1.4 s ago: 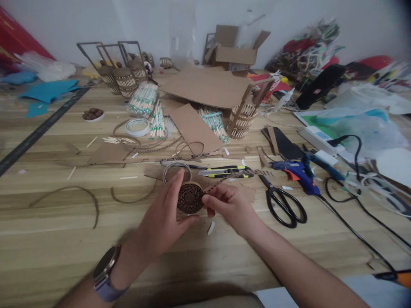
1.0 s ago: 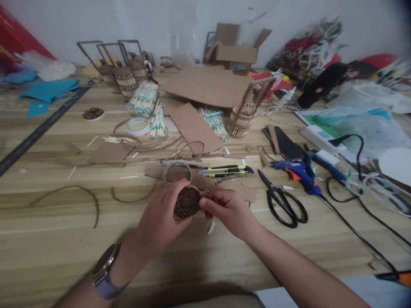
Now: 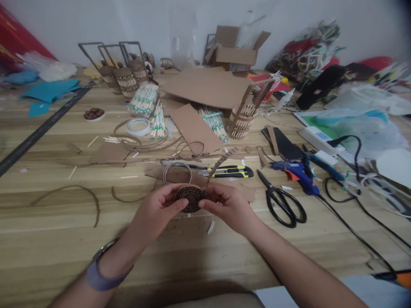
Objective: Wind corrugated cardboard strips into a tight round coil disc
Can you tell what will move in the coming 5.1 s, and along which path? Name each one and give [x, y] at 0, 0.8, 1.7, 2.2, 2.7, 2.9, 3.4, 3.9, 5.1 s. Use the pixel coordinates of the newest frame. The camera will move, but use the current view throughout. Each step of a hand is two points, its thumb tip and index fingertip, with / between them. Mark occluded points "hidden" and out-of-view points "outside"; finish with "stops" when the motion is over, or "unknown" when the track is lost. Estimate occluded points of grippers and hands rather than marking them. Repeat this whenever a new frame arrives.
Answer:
corrugated cardboard coil disc: [189, 198] [192, 203] [196, 194] [197, 194] [195, 194] [198, 188] [189, 195] [192, 200] [195, 199]
left hand: [190, 199]/[193, 188] [194, 204]/[196, 191] [121, 199]/[132, 200] [108, 274]/[133, 292] unknown
right hand: [195, 202]/[198, 201] [194, 206]/[194, 206] [200, 195]/[201, 197] [200, 196]/[199, 197] [199, 197]/[207, 202] [200, 195]/[202, 197] [199, 198]/[202, 206] [199, 199]/[201, 205] [201, 195]/[205, 210]

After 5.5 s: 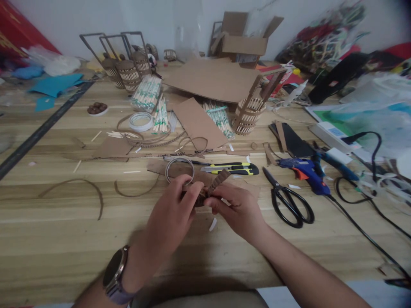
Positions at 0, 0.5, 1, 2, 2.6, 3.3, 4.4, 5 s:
corrugated cardboard coil disc: [197, 196] [196, 194] [193, 193] [193, 192] [191, 193] [177, 188] [184, 227] [186, 241]
thin roll of double-sided tape: [180, 171] [180, 171] [180, 171] [180, 171] [180, 171] [180, 171] [187, 185] [195, 193]
left hand: [185, 201]/[202, 186] [196, 197]/[198, 170] [181, 199]/[203, 182] [189, 194]/[202, 176] [196, 196]/[205, 177] [182, 196]/[185, 170] [184, 248]/[199, 212] [181, 269]/[202, 222]
right hand: [203, 195]/[213, 212] [205, 192]/[210, 206] [202, 194]/[210, 207] [200, 198]/[205, 205] [200, 200]/[200, 201] [201, 201]/[197, 195] [217, 172]/[208, 166] [219, 173]/[219, 176]

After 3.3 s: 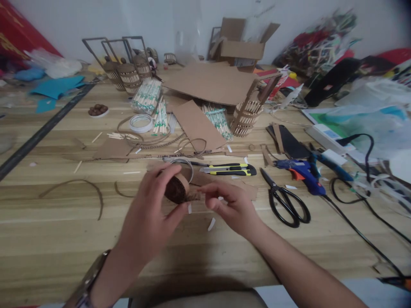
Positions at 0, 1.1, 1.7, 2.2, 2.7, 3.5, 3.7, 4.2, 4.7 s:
corrugated cardboard coil disc: [177, 188] [183, 227] [185, 240] [184, 229] [184, 236] [180, 246] [181, 242] [180, 209] [183, 207]
thin roll of double-sided tape: [179, 171] [185, 185] [194, 193] [188, 186] [190, 191] [190, 193] [190, 191] [189, 175] [196, 178]
short piece of white tape: hidden hidden hidden hidden hidden [215, 197] [217, 193] [224, 179] [207, 200]
left hand: [181, 196]/[184, 170] [183, 247]/[197, 211] [180, 268]/[200, 221] [181, 248]/[197, 212] [184, 260]/[198, 219] [171, 280]/[196, 229] [172, 278]/[196, 226] [186, 223]/[191, 193] [193, 221]/[195, 191]
right hand: [199, 200]/[196, 195] [216, 173]/[207, 167] [217, 174]/[217, 176] [227, 169]/[219, 165] [213, 181]/[205, 179] [226, 188]/[224, 193] [227, 185]/[225, 189] [226, 176]/[227, 178] [211, 212]/[209, 200]

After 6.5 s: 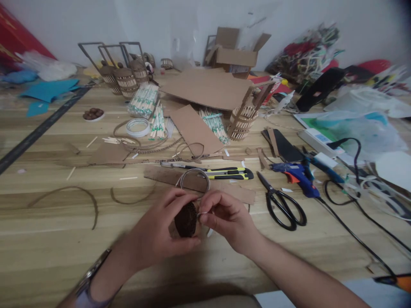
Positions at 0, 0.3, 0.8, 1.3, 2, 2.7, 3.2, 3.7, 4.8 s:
short piece of white tape: [203, 214] [202, 213] [201, 215] [201, 222] [215, 211] [205, 215] [203, 214] [198, 210] [198, 213]
left hand: [197, 237]/[200, 201] [198, 236]/[199, 201] [195, 237]/[201, 202] [192, 232]/[197, 199] [197, 233]/[199, 197] [195, 233]/[199, 199] [193, 234]/[201, 200] [191, 228]/[200, 198] [187, 227]/[198, 197]
right hand: [199, 217]/[204, 216] [200, 216]/[202, 216] [200, 219]/[202, 213] [203, 224]/[207, 233] [215, 212]/[216, 210] [199, 225]/[206, 213] [197, 225]/[203, 211] [194, 221]/[197, 205] [201, 220]/[193, 209]

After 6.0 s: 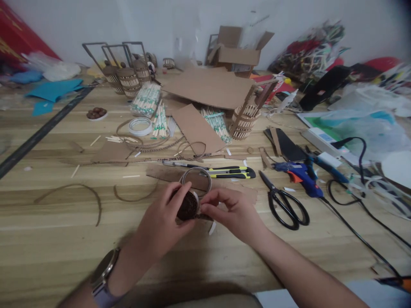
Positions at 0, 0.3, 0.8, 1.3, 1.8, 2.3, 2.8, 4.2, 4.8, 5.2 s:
short piece of white tape: [195, 197] [195, 196] [195, 197] [196, 199] [196, 199] [195, 199] [195, 199] [241, 165] [238, 173] [235, 180]
left hand: [187, 212]/[192, 184] [185, 209]/[191, 184] [185, 211]/[191, 185] [185, 213]/[192, 188] [186, 213]/[192, 188] [185, 213]/[192, 189] [186, 212]/[191, 188] [190, 220]/[194, 192] [191, 210]/[186, 184] [190, 205]/[184, 183]
right hand: [202, 205]/[200, 206] [202, 204]/[197, 207] [203, 204]/[198, 207] [203, 204]/[198, 209] [202, 202]/[199, 209] [201, 203]/[198, 211] [203, 202]/[199, 211] [247, 165]/[249, 165] [228, 176]/[220, 175] [191, 210]/[193, 215]

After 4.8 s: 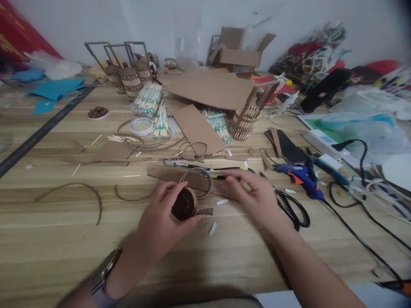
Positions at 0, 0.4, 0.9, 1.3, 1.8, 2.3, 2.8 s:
corrugated cardboard coil disc: [184, 204] [183, 203] [185, 205] [186, 207] [183, 215] [188, 218] [193, 220]
left hand: [192, 211]/[187, 184] [190, 205]/[185, 183] [195, 208]/[192, 198] [197, 212]/[194, 202] [198, 212]/[194, 214] [203, 218]/[197, 217] [195, 217]/[200, 222]
right hand: [229, 177]/[221, 176] [192, 211]/[193, 216] [201, 206]/[206, 219] [202, 204]/[210, 221] [201, 208]/[198, 214] [199, 216]/[197, 224] [201, 222]/[198, 227]

